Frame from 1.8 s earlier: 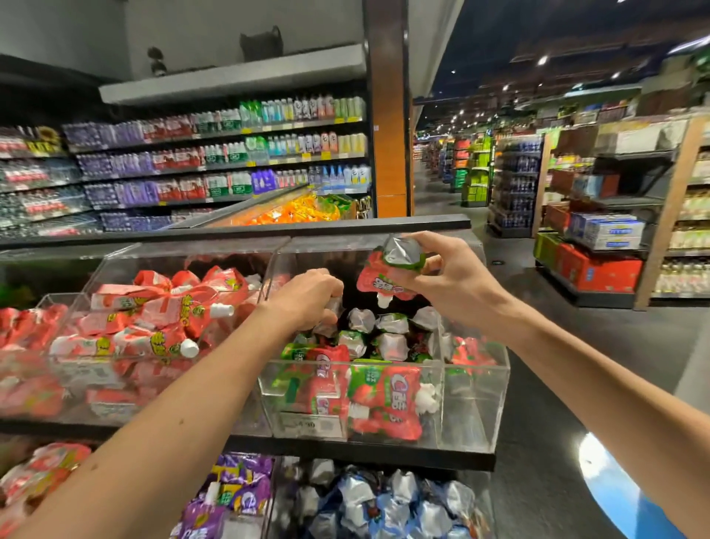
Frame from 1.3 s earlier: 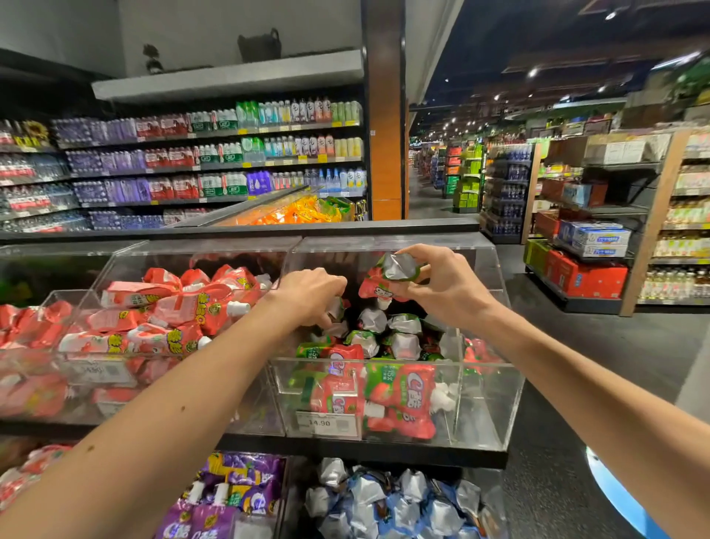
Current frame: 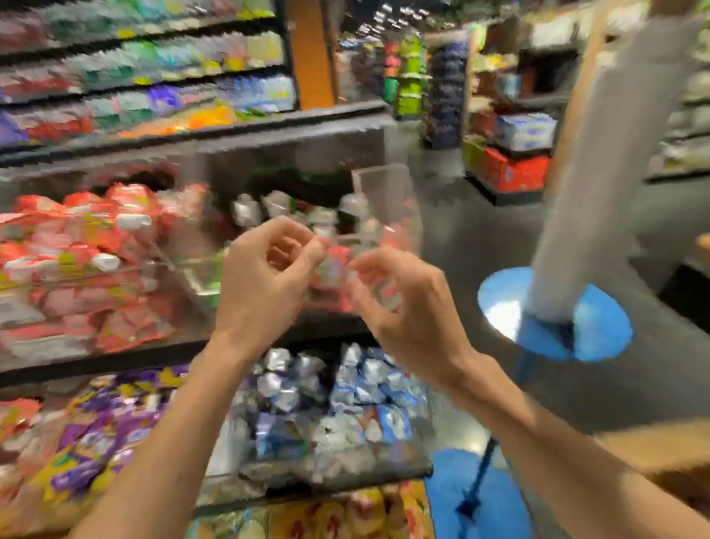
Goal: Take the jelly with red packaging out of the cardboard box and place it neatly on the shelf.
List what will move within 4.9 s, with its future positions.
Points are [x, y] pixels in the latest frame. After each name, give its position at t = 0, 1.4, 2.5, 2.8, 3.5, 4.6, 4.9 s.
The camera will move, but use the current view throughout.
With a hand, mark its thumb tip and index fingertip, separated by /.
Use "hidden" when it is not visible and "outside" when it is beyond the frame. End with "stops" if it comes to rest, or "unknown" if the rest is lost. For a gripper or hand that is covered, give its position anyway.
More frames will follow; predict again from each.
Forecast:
red and green jelly pouch: hidden outside outside outside outside [336, 259] [326, 170]
red jelly pouch: hidden hidden outside outside outside [266, 385] [226, 270]
red jelly pouch: hidden hidden outside outside outside [324, 392] [277, 273]
red jelly pouch: hidden hidden hidden outside outside [317, 277] [270, 183]
left hand: [327, 239]/[320, 253] outside outside outside outside [334, 358]/[334, 346] [265, 221]/[279, 233]
right hand: [354, 276]/[353, 272] outside outside outside outside [331, 313]/[315, 287] [318, 170]/[321, 146]

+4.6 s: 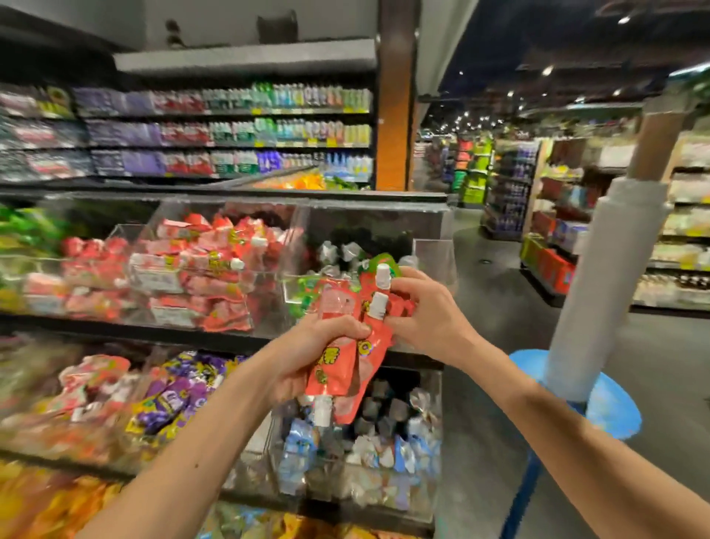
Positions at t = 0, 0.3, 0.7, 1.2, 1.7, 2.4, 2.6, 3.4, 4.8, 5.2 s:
red and green jelly pouch: [388, 284] [392, 230] [373, 226] [372, 243] [369, 253] hidden hidden hidden hidden hidden
red jelly pouch: [332, 347] [322, 275] [302, 253] [289, 249] [296, 251] [218, 268] [141, 291] outside [128, 245] [135, 250]
red jelly pouch: [365, 361] [350, 284] [326, 258] [312, 250] [316, 254] [241, 272] [187, 292] [19, 320] [83, 246] [94, 249]
red jelly pouch: [375, 291] [360, 230] [335, 215] [322, 213] [324, 216] [244, 222] [173, 238] [16, 273] [79, 212] [85, 217]
left hand: [377, 339]/[377, 335] [351, 252]/[357, 261] [330, 230]/[332, 240] [314, 229]/[319, 237] [319, 230]/[323, 238] [238, 235]/[250, 240] [156, 258]/[183, 260] outside/[11, 271] [128, 250]/[136, 236] [131, 255]/[142, 239]
right hand: [377, 319]/[370, 301] [387, 230]/[392, 215] [365, 227]/[365, 198] [394, 241]/[375, 226] [382, 252]/[372, 250] [230, 245]/[248, 227] [171, 253]/[170, 243] outside [67, 213]/[86, 224] [77, 218]/[90, 227]

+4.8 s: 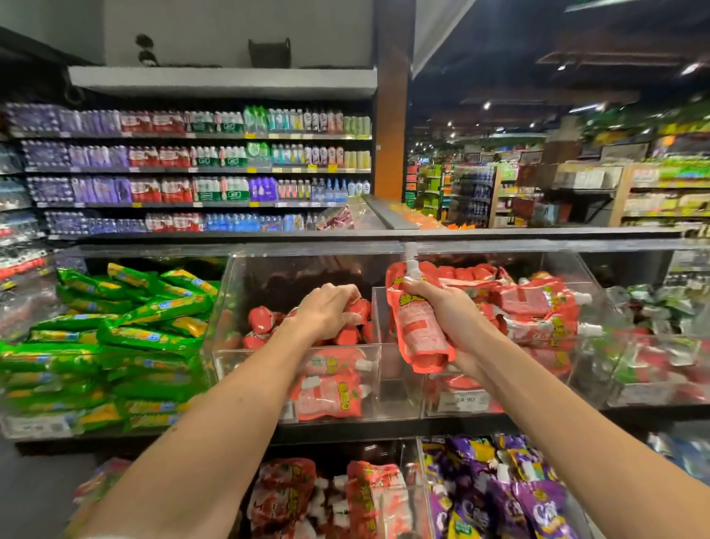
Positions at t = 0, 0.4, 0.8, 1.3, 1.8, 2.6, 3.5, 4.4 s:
red jelly pouch: [422, 328] [429, 330] [407, 323] [362, 292] [426, 286] [414, 301] [288, 333] [285, 372]
red jelly pouch: [402, 280] [402, 287] [378, 287] [333, 270] [353, 290] hidden hidden hidden
left hand: [361, 317]/[355, 297] [358, 323]/[352, 299] [356, 290]/[359, 278] [335, 286]/[331, 264] [358, 276]/[352, 278] [351, 277]/[365, 276] [260, 339]/[271, 334] [274, 326]/[275, 327]
right hand: [400, 285]/[394, 294] [404, 290]/[398, 298] [383, 282]/[374, 293] [355, 247]/[343, 262] [427, 241]/[418, 260] [414, 255]/[408, 271] [269, 318]/[303, 336] [312, 319]/[313, 333]

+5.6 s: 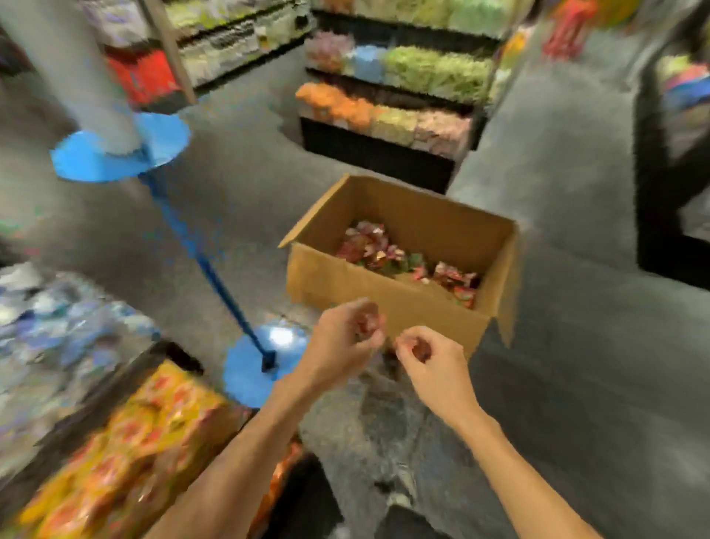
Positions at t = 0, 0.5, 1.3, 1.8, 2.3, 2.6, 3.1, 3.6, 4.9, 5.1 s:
red jelly pouch: hidden hidden hidden hidden [367, 225] [363, 197] [351, 168] [86, 418] hidden hidden
red jelly pouch: hidden hidden hidden hidden hidden [386, 224] [395, 180] [197, 337] hidden hidden
red jelly pouch: hidden hidden hidden hidden [387, 251] [407, 225] [401, 166] [199, 270] hidden hidden
red jelly pouch: hidden hidden hidden hidden [392, 260] [416, 235] [424, 179] [244, 276] hidden hidden
left hand: [381, 334]/[383, 333] [395, 255]/[401, 256] [372, 256]/[377, 226] [371, 253]/[367, 239] [370, 235]/[370, 227] [376, 214]/[375, 206] [375, 171]/[374, 172] [47, 406]/[139, 376] unknown
right hand: [398, 341]/[395, 351] [429, 284]/[427, 291] [377, 258]/[395, 246] [385, 263]/[385, 246] [382, 257]/[386, 265] [405, 225]/[399, 237] [415, 172]/[391, 178] [223, 297]/[198, 318] unknown

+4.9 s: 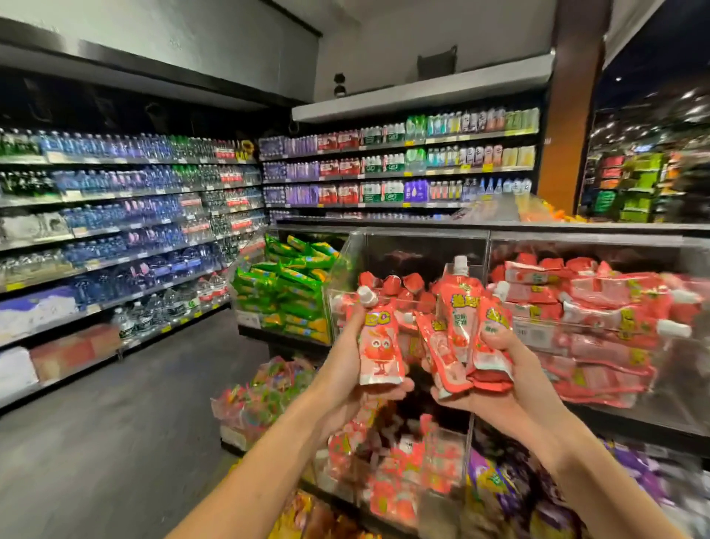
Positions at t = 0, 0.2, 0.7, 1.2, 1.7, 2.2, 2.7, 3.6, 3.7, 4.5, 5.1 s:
red jelly pouch: [379, 345] [355, 303] [399, 269] [420, 293] hidden hidden hidden hidden hidden hidden hidden
red jelly pouch: [443, 351] [429, 315] [415, 274] [421, 276] [408, 274] [377, 265] [379, 293] [368, 295] stops
red jelly pouch: [460, 312] [447, 281] [439, 245] [446, 247] [429, 246] [390, 238] [419, 243] [400, 238] [398, 238] [375, 284] hidden
red jelly pouch: [493, 343] [472, 307] [454, 267] [459, 271] [444, 266] [405, 256] [432, 261] [413, 259] [410, 257] [430, 266] [403, 258]
left hand: [366, 304]/[411, 345] [341, 267]/[385, 296] [397, 276]/[407, 268] [419, 316]/[412, 304] [414, 285]/[409, 296] [377, 238]/[389, 241] [371, 286]/[380, 294] [403, 239]/[408, 257] [403, 245]/[406, 249] [360, 287]/[362, 288] [399, 270]/[408, 238]
right hand: [479, 339]/[440, 328] [463, 305]/[439, 290] [440, 265]/[433, 259] [446, 269]/[436, 266] [428, 265]/[422, 266] [390, 252]/[383, 254] [416, 256]/[419, 258] [397, 259]/[392, 258] [394, 260]/[388, 257] [410, 265]/[415, 269] [408, 244]/[403, 251]

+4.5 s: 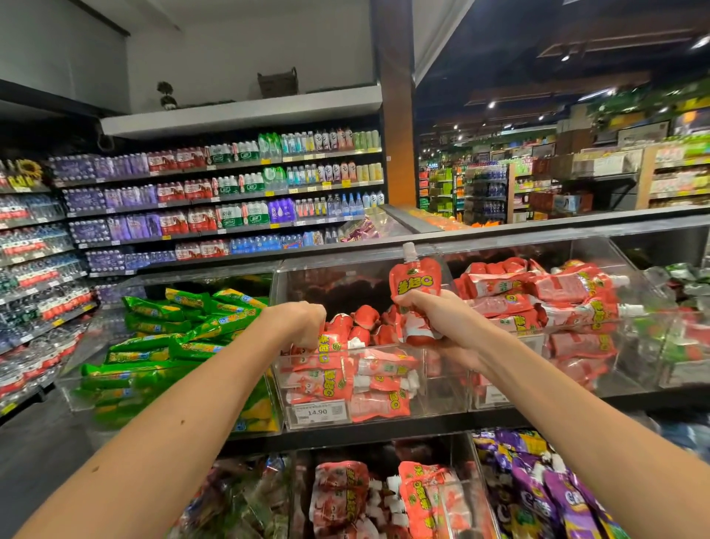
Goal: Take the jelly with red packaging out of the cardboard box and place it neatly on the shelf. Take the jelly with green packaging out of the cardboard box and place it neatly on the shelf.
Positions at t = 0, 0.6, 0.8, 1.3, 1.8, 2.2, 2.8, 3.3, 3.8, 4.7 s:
red jelly pouch: [416, 298] [382, 294] [347, 295] [322, 305] [325, 311] hidden hidden hidden hidden hidden
left hand: [310, 341]/[310, 340] [395, 314]/[386, 268] [360, 314]/[348, 272] [325, 314]/[313, 298] [318, 309]/[318, 298] [430, 390]/[428, 406] outside unknown
right hand: [394, 301]/[392, 305] [379, 275]/[370, 284] [349, 274]/[349, 299] [327, 303]/[327, 307] [335, 306]/[331, 310] [438, 437]/[439, 442] outside unknown

